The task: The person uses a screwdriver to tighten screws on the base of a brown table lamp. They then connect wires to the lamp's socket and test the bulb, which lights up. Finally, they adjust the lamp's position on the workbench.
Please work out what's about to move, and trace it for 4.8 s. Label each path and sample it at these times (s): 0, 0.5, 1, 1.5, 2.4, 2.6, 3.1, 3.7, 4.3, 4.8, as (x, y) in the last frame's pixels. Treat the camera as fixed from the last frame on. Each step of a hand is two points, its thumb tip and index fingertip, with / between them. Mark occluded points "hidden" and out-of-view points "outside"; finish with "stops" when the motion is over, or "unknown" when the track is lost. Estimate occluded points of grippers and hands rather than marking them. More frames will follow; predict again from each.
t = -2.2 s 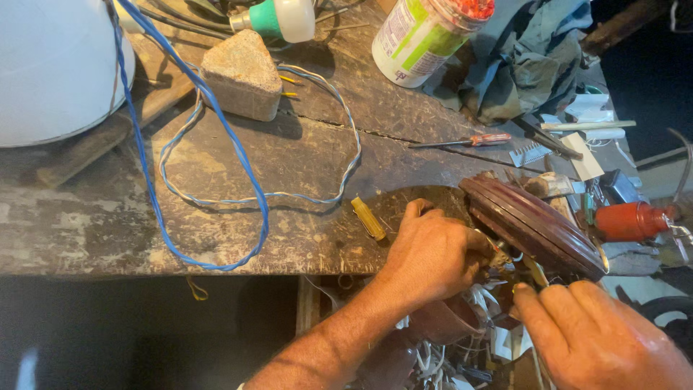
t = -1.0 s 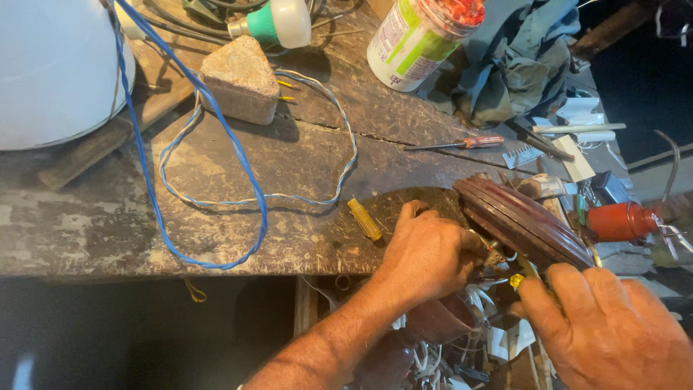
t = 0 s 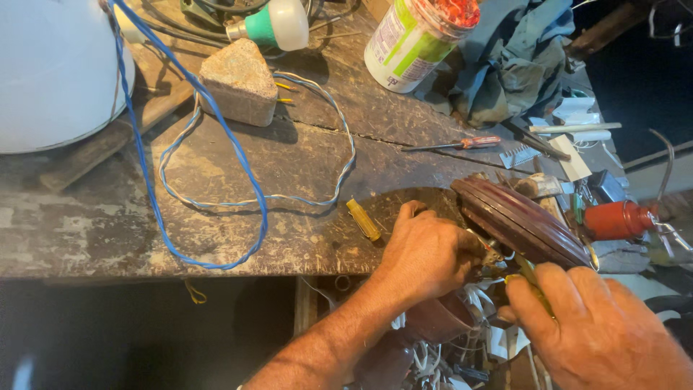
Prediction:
yellow-handled screwdriver: (512, 281) (516, 286) (519, 284) (514, 283) (550, 313) (550, 308) (543, 308) (553, 307) (550, 313) (526, 310)
brown lamp with round base: (521, 224) (521, 225) (522, 225) (525, 222) (528, 227) (537, 231) (534, 231) (533, 231) (536, 233) (528, 233)
left hand: (467, 261)/(478, 256) (468, 261)/(480, 256) (469, 264)/(478, 256) (474, 266)/(481, 259) (464, 275)/(473, 254) (452, 242)/(451, 221) (460, 277)/(460, 258) (464, 285)/(460, 273) (467, 290)/(454, 284) (465, 289)/(454, 278)
right hand: (512, 318)/(523, 279) (517, 317)/(532, 277) (525, 315)/(546, 281) (536, 315)/(527, 285) (560, 328)/(577, 317) (560, 319)/(577, 312) (556, 316)/(569, 312) (558, 314)/(570, 304) (553, 317)/(566, 311) (536, 324)/(547, 329)

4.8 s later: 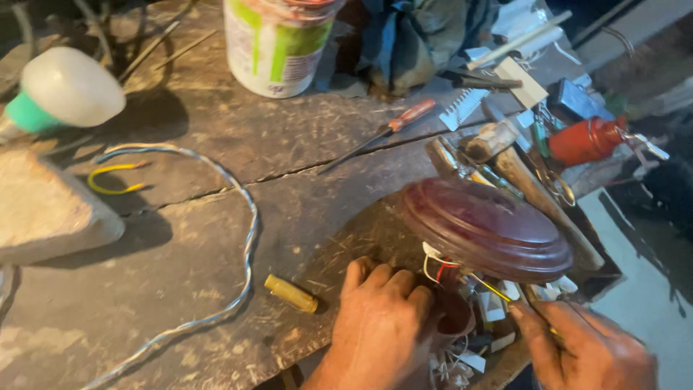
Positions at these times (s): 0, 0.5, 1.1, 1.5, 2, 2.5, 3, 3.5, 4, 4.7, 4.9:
yellow-handled screwdriver: (509, 300) (515, 295) (530, 316) (501, 308) (504, 312) (490, 299) (511, 321) (503, 329) (501, 323) (497, 304) (500, 315)
brown lamp with round base: (485, 230) (479, 219) (488, 228) (478, 229) (472, 224) (475, 227) (472, 232) (473, 237) stops
left hand: (433, 319)/(419, 310) (438, 316)/(431, 304) (443, 326)/(438, 304) (440, 332)/(431, 315) (427, 333)/(412, 320) (430, 334)/(415, 321) (422, 330)/(417, 310) (429, 329)/(418, 317) (426, 331)/(417, 320) stops
right hand: (522, 315)/(535, 315) (516, 304)/(534, 308) (512, 319)/(544, 321) (502, 310)/(521, 329) (491, 322)/(518, 319) (489, 305)/(523, 341) (493, 326)/(515, 328) (489, 332)/(506, 326) (490, 332)/(511, 333) (504, 333)/(512, 329) (486, 324)/(506, 307)

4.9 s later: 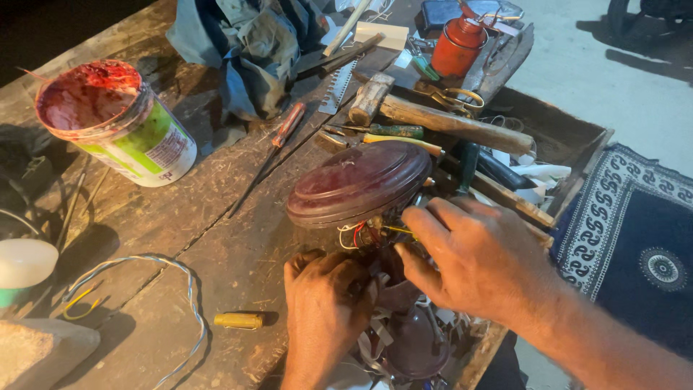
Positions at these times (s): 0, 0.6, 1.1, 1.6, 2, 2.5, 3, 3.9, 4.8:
yellow-handled screwdriver: (412, 233) (407, 234) (413, 242) (408, 240) (415, 241) (418, 238) (415, 243) (443, 275) (360, 323)
left hand: (376, 283)/(367, 278) (374, 280)/(365, 276) (373, 283)/(363, 277) (379, 280)/(365, 278) (379, 281)/(365, 280) (378, 283)/(368, 268) (375, 284)/(367, 274) (373, 268)/(375, 252) (367, 277)/(361, 262)
right hand: (404, 248)/(413, 223) (415, 248)/(420, 220) (414, 262)/(421, 235) (415, 261)/(420, 240) (423, 266)/(428, 239) (430, 260)/(429, 222) (444, 272)/(421, 246) (410, 272)/(408, 240) (345, 302)/(351, 260)

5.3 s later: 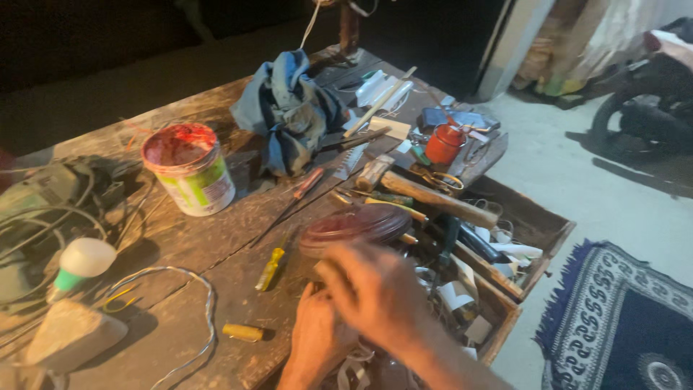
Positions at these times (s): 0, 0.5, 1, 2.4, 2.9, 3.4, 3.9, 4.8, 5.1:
large brass-handled scissors: (433, 179) (439, 188) (450, 181) (414, 321) (418, 322) (417, 324) (451, 326) hidden hidden
brown lamp with round base: (355, 231) (362, 237) (366, 231) stops
left hand: (366, 312)/(364, 298) (372, 303)/(373, 290) (373, 298)/(370, 291) (385, 299)/(390, 293) (382, 303)/(388, 291) (382, 302)/(389, 293) (388, 298)/(389, 289) stops
right hand: (325, 271)/(334, 261) (460, 199)/(456, 192) (479, 197)/(479, 191) (415, 378)/(443, 364) (421, 370)/(447, 361) (423, 368)/(445, 363) (440, 380)/(451, 372) (401, 296)/(399, 284) (404, 302)/(401, 287)

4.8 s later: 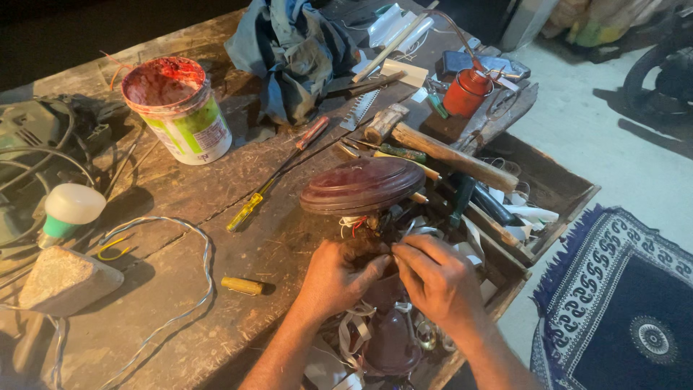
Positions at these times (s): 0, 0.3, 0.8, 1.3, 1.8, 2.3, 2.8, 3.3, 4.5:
right hand: (398, 259)/(396, 245) (401, 264)/(399, 249) (400, 264)/(400, 249) (401, 261)/(402, 249) (426, 244)/(435, 236) (399, 253)/(402, 245) (405, 235)/(409, 257) (418, 250)/(419, 240) (419, 254)/(396, 236)

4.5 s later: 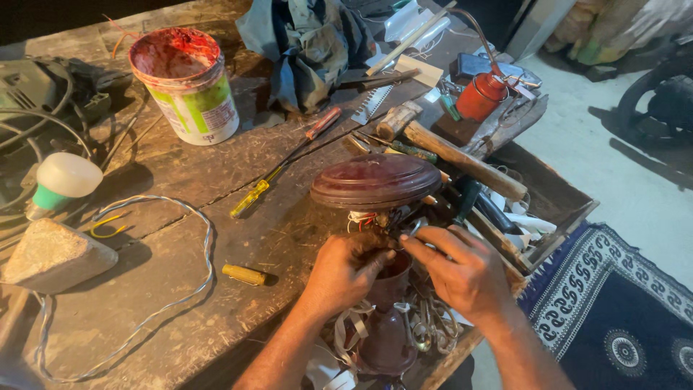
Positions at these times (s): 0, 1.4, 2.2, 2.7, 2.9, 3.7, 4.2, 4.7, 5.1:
yellow-handled screwdriver: (258, 191) (258, 191) (258, 191) (323, 213) (355, 224) (475, 266) (448, 254) (430, 243) (422, 238)
left hand: (391, 256)/(392, 245) (388, 259)/(390, 249) (370, 265)/(371, 248) (356, 243)/(352, 233) (351, 228)/(352, 228) (368, 242)/(364, 229) stops
right hand: (426, 258)/(406, 238) (405, 261)/(409, 258) (364, 268)/(366, 241) (230, 226)/(235, 224) (232, 245)/(238, 223) (494, 287)/(503, 273) (463, 276)/(473, 262) (443, 267)/(449, 253) (429, 262)/(424, 246)

